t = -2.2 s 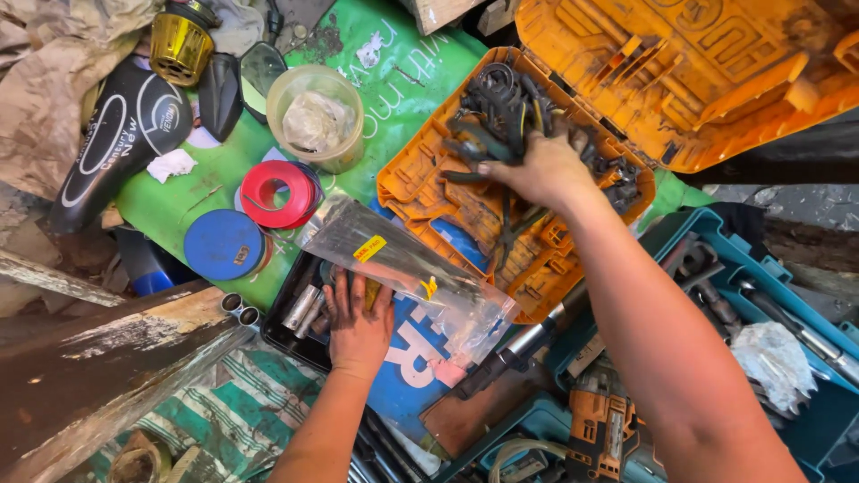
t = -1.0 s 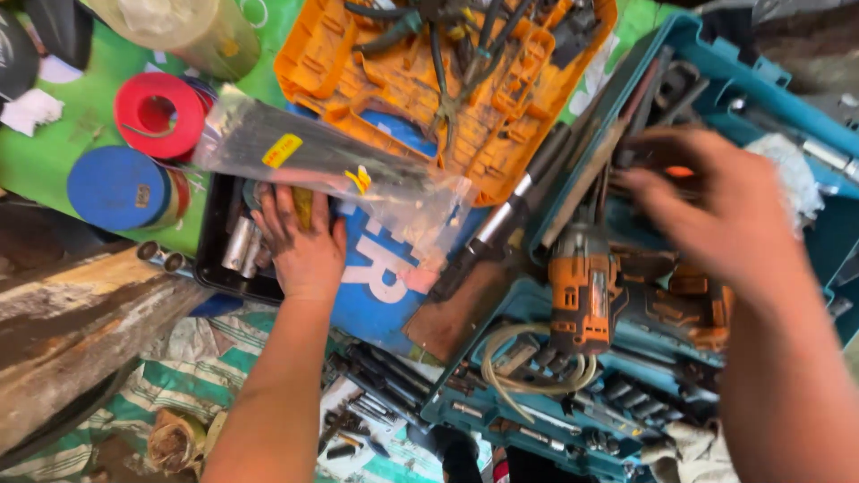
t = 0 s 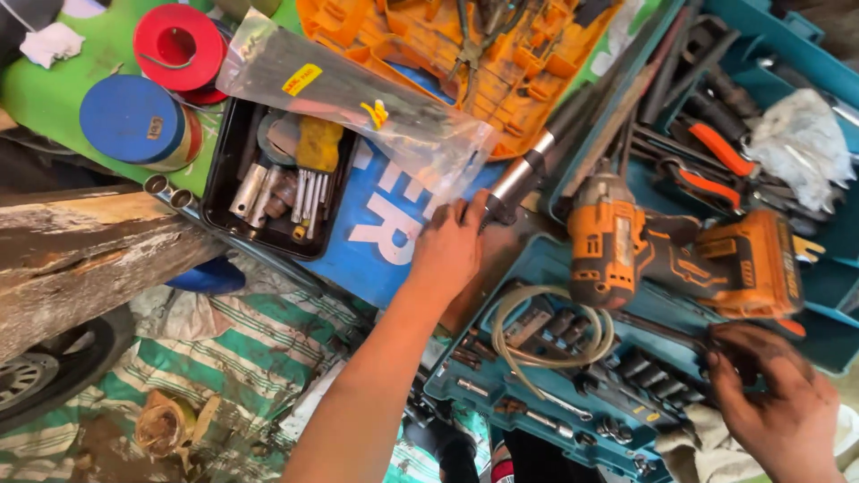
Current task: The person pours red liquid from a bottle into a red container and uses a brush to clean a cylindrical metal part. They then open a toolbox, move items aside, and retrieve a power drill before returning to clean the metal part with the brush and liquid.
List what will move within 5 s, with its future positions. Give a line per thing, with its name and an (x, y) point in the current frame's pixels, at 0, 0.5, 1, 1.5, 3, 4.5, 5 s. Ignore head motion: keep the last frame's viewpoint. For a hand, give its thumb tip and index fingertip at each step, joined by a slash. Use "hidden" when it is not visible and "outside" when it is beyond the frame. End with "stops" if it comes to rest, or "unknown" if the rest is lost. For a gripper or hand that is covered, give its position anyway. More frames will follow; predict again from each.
black and silver mini pump: (526, 168) (357, 243) (361, 227) stops
small dark sandpaper scrap: hidden hidden hidden (481, 240) (567, 366) hidden hidden
orange and black cordless impact drill: (678, 255) (678, 255) (678, 255) (678, 255) (678, 255) (442, 374) (495, 395)
crumpled white rag: (803, 145) (803, 145) (803, 145) (803, 145) (803, 145) (818, 138) (832, 156)
left hand: (480, 236)/(482, 190) (338, 311)/(320, 281) (520, 224)/(528, 195) (474, 243)/(475, 232) (529, 335)/(528, 321) (440, 389)/(427, 370) (497, 419)/(483, 396)
right hand: (720, 353)/(725, 333) (725, 328)/(726, 314) (730, 329)/(737, 316) (730, 343)/(732, 329) (583, 382)/(573, 380) (816, 199)/(817, 165) (693, 261)/(694, 242)

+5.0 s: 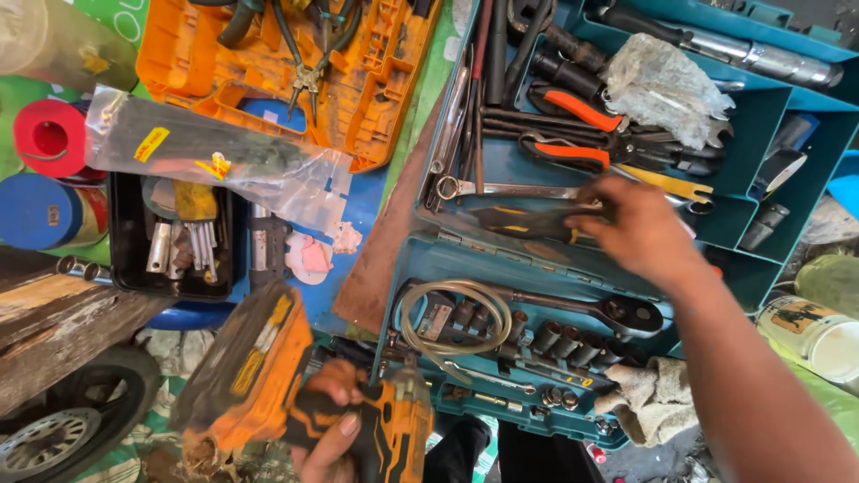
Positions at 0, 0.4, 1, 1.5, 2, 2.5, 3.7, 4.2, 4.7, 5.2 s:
orange and black cordless impact drill: (311, 409) (552, 232) (586, 201) (561, 364) hidden hidden hidden hidden hidden hidden
dark gray sandpaper sheet: (526, 221) (687, 273) (730, 397) outside outside outside outside outside outside outside
left hand: (353, 422)/(344, 402) (529, 273)/(507, 237) (542, 245)/(581, 172) outside outside outside outside outside outside outside
right hand: (572, 224)/(575, 203) (712, 307)/(702, 282) (750, 449)/(747, 425) outside outside outside outside outside outside outside

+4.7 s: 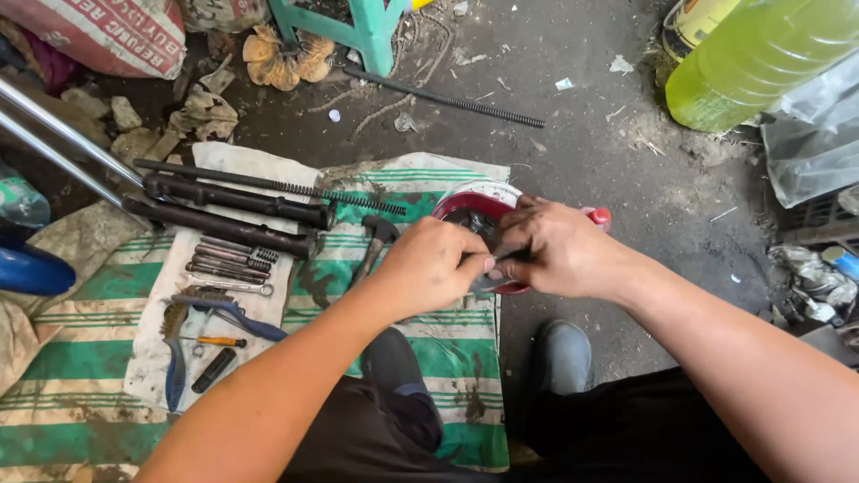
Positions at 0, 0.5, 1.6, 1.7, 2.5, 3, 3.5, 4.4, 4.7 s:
dark gray sandpaper sheet: (490, 266) (467, 229) (536, 240) (549, 245) (487, 226) (416, 193) (423, 191) (419, 205) (407, 205)
torn-off gray sandpaper piece: hidden hidden (224, 330) (233, 346) (216, 351) stops
wet black plastic scrap: (470, 223) (470, 223) (470, 223) (470, 223) (470, 223) (470, 223) (464, 238) (573, 238) outside
left hand: (484, 262)/(481, 274) (472, 223)/(471, 229) (214, 327)/(198, 321) (224, 345)/(204, 342) (350, 235)/(353, 221) (393, 199)/(393, 192) (395, 194)/(395, 190) (395, 208)/(396, 199) (385, 208)/(381, 202)
right hand: (489, 280)/(494, 272) (481, 227)/(491, 218) (530, 227)/(517, 215) (540, 234)/(525, 218) (500, 211)/(499, 207) (536, 227)/(536, 218) (496, 232)/(501, 240) (593, 229)/(601, 231) (850, 238)/outside

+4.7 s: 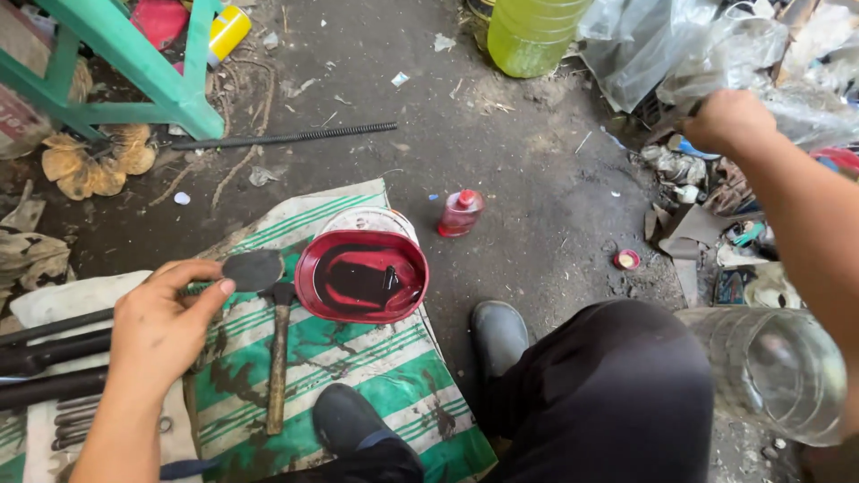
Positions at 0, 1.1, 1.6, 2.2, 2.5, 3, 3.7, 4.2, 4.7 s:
dark gray sandpaper sheet: (252, 270) (246, 260) (252, 272) outside outside outside outside outside outside
left hand: (226, 285)/(223, 279) (234, 265)/(234, 258) (222, 286)/(218, 283) outside outside outside outside outside outside
right hand: (665, 125)/(694, 141) (379, 250)/(397, 254) (703, 103)/(748, 100) (376, 322)/(389, 308) (356, 321)/(337, 309) (225, 406)/(219, 398) (242, 407)/(237, 388) (202, 454)/(203, 424) (205, 376)/(180, 335)

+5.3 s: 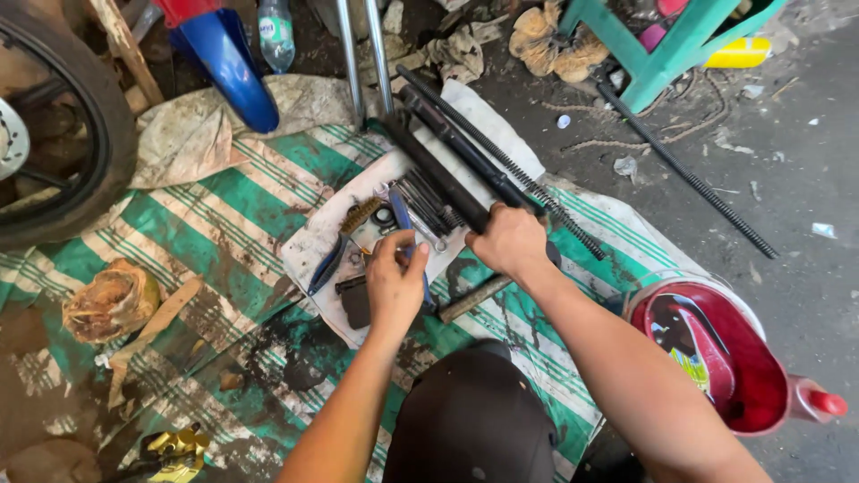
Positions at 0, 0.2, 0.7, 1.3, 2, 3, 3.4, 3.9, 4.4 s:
black cylindrical fork tube: (440, 178) (475, 198) (662, 252) (686, 241) (659, 214) (654, 208) (655, 213) (663, 216) (682, 227)
left hand: (423, 246)/(411, 236) (470, 236)/(452, 178) (660, 268)/(698, 242) (694, 237)/(727, 228) (645, 215)/(700, 202) (630, 218)/(689, 200) (645, 215)/(697, 203) (654, 219)/(704, 209) (664, 231)/(719, 221)
right hand: (469, 237)/(492, 227) (515, 238)/(521, 245) outside/(759, 379) (792, 466)/(746, 455) (762, 481)/(729, 458) outside/(730, 477) outside outside/(737, 469) (781, 462)/(768, 434)

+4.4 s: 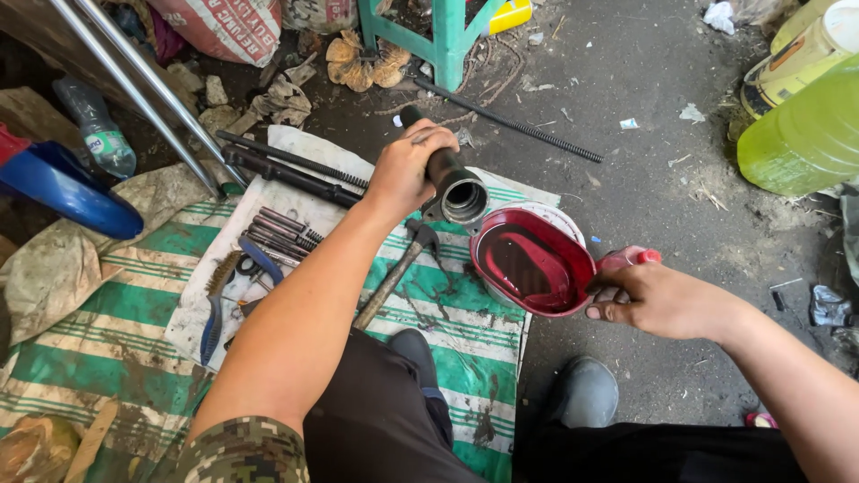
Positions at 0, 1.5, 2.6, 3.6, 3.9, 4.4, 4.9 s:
black cylindrical fork tube: (443, 166) (460, 178) (469, 164) (595, 197) (577, 208) (593, 207) (595, 203)
plastic bottle of red liquid with red cap: (628, 262) (628, 262) (627, 259) outside outside outside outside
left hand: (435, 174)/(456, 150) (451, 190)/(477, 165) (458, 173)/(478, 151) (613, 247)/(581, 205) (599, 253)/(585, 220) (596, 241)/(568, 208) (599, 239)/(578, 200)
right hand: (588, 313)/(582, 296) (655, 229)/(693, 205) (624, 268)/(645, 258) outside outside outside outside

